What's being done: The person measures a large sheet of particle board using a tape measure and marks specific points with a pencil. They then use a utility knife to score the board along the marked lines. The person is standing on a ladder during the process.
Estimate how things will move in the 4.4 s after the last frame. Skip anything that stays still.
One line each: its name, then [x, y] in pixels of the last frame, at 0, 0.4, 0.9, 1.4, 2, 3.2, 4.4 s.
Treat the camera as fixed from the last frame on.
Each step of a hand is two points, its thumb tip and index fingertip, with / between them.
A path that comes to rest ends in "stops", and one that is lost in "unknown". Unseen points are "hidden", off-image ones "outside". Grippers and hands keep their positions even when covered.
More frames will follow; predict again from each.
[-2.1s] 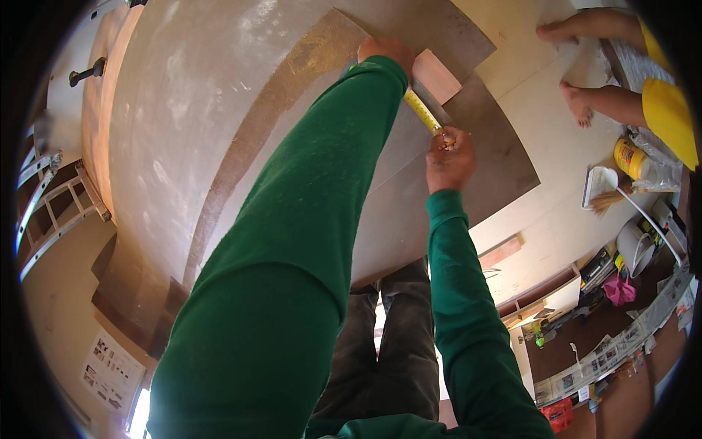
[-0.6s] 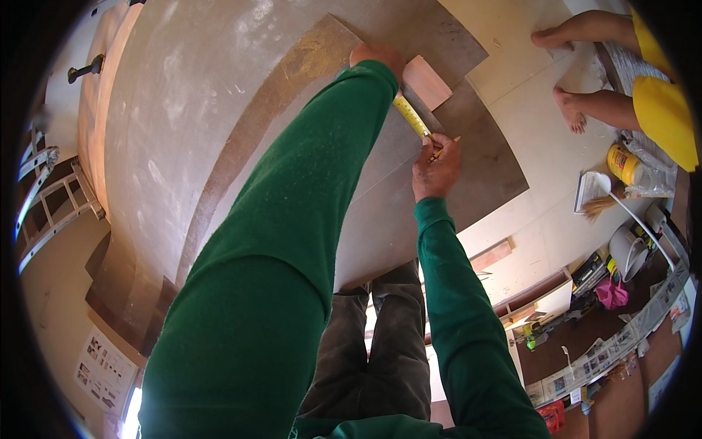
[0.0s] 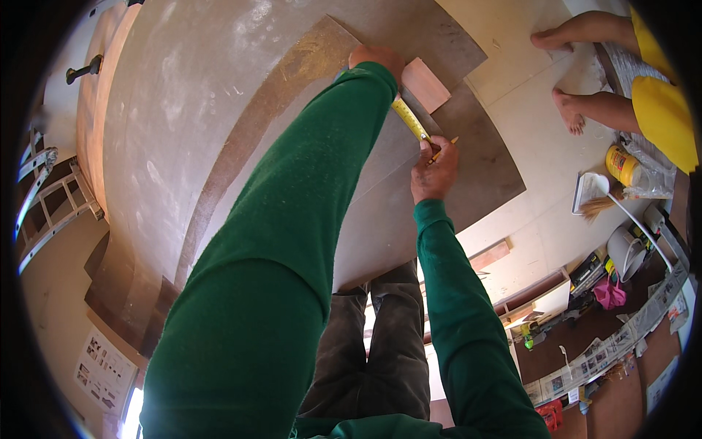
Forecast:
left hand: [392, 94]/[383, 75] [393, 95]/[384, 76] [394, 95]/[383, 76] [394, 97]/[383, 78] [393, 95]/[383, 78] [390, 97]/[383, 80] [388, 100]/[379, 89]
right hand: [424, 141]/[434, 139] [424, 143]/[433, 140] [424, 144]/[432, 141] [425, 144]/[432, 140] [423, 143]/[434, 138] [411, 232]/[426, 217] [381, 266]/[385, 262]

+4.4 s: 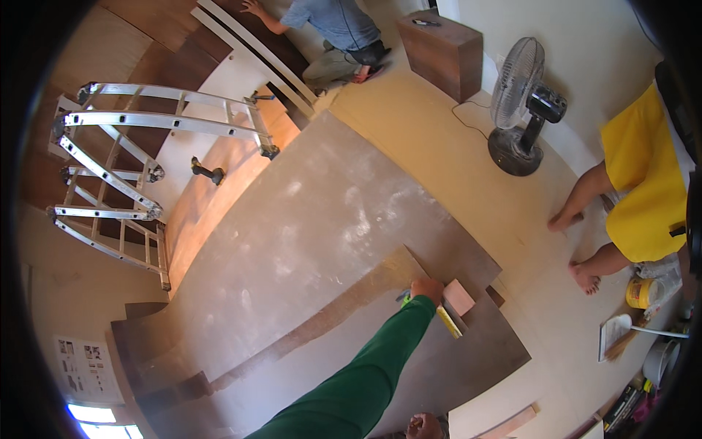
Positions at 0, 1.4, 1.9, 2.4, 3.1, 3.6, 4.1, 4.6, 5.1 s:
yellow pencil: hidden [415, 428] [413, 431] [439, 408] [476, 367] [470, 317] [466, 319] stops
right hand: [412, 419]/[416, 417] [412, 428]/[418, 423] [411, 430]/[416, 425] [416, 430]/[421, 425] [463, 357]/[466, 358] [458, 313]/[460, 312] stops

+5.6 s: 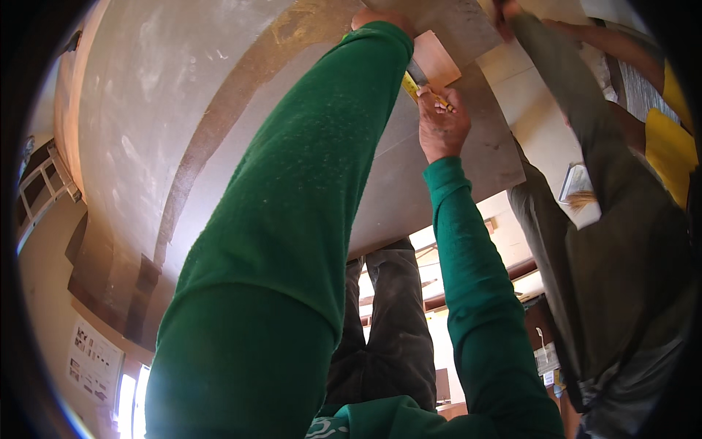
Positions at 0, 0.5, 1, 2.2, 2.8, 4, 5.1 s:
green tape measure with yellow blade: [409, 85] [412, 90] [352, 166] [288, 336] [236, 291] [242, 214] [240, 214]
yellow pencil: [440, 101] [456, 104] [461, 222] hidden [334, 305] [283, 237] [276, 242]
left hand: [398, 65]/[390, 44] [397, 66]/[389, 47] [371, 153]/[363, 152] [303, 330]/[297, 325] [246, 295]/[245, 292] [231, 216]/[227, 202] [234, 212]/[224, 202]
right hand: [423, 90]/[427, 91] [441, 94]/[445, 94] [468, 220]/[465, 219] [360, 320]/[362, 316] [323, 305]/[327, 295] [267, 232]/[269, 228] [262, 236]/[268, 230]

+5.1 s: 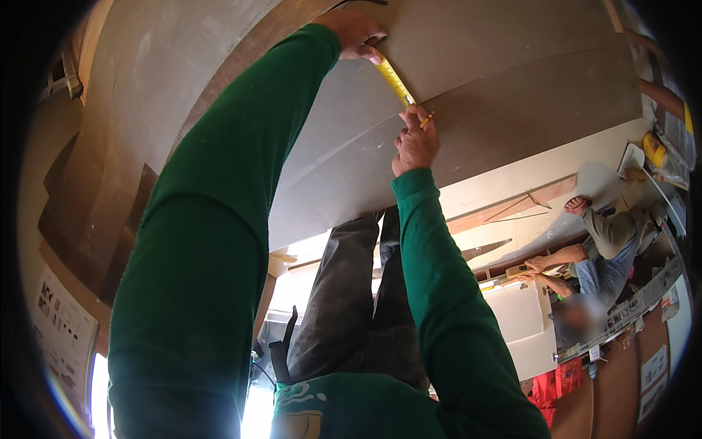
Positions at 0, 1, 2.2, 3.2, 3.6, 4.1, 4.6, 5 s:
green tape measure with yellow blade: [384, 68] [388, 71] [387, 70] [389, 72] [390, 72] [389, 70] [384, 83] [328, 276]
yellow pencil: [426, 121] [456, 129] [418, 86] [422, 90] [419, 89] [420, 88] hidden hidden
left hand: [380, 60]/[364, 44] [382, 62]/[370, 45] [384, 65]/[372, 47] [380, 62]/[371, 46] [384, 61]/[372, 45] [383, 62]/[372, 45] [385, 90]/[368, 74] [341, 244]/[340, 256]
right hand: [411, 106]/[408, 107] [473, 107]/[446, 102] [404, 78]/[406, 80] [407, 78]/[406, 80] [408, 78]/[408, 79] [408, 77]/[409, 78] [483, 175]/[467, 173] [459, 118]/[456, 120]

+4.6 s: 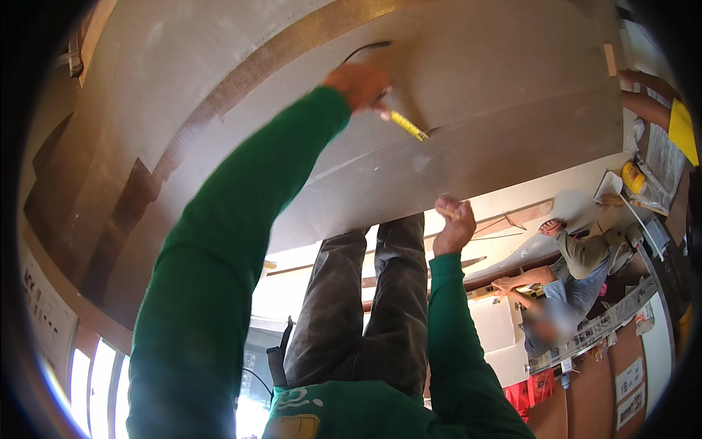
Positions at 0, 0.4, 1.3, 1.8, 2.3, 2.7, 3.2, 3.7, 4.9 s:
green tape measure with yellow blade: [386, 110] [315, 287] [325, 296] [325, 294] [337, 295] [343, 297] [337, 270] [352, 186] outside
long brown laminate board with dark edge band: [351, 137] [351, 137] [429, 80] [432, 65] [340, 93] [327, 94] [410, 90] stops
left hand: [386, 117]/[372, 100] [329, 255]/[327, 267] [320, 276]/[325, 276] [321, 278]/[323, 276] [335, 277]/[335, 275] [338, 275]/[341, 274] [327, 249]/[329, 252] [355, 267]/[343, 255] [340, 263]/[335, 256]
right hand: [467, 201]/[452, 198] [449, 148]/[446, 148] [441, 99]/[444, 108] [443, 89]/[445, 97] [454, 88]/[458, 98] [455, 91]/[461, 98] [368, 266]/[374, 248] [360, 187]/[368, 183] [363, 230]/[367, 230]

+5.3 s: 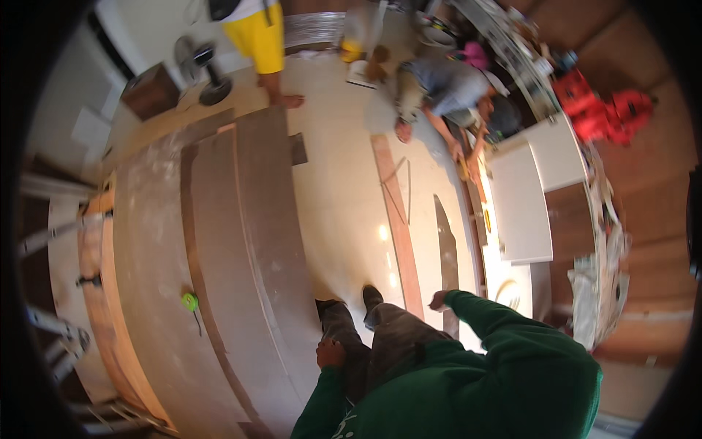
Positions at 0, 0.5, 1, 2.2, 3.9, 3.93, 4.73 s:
yellow pencil: hidden hidden [440, 367] [418, 340] [409, 294] [408, 296] hidden
left hand: [338, 343]/[333, 343] [321, 354]/[316, 347] [284, 338]/[282, 335] [408, 331]/[402, 327] [326, 382]/[327, 382] [322, 383]/[324, 383] [309, 334]/[312, 338]
right hand: [431, 310]/[435, 311] [433, 400]/[431, 404] [439, 372]/[437, 370] [430, 350]/[421, 348] [413, 299]/[414, 296] [412, 296]/[413, 293] [436, 268]/[442, 268]

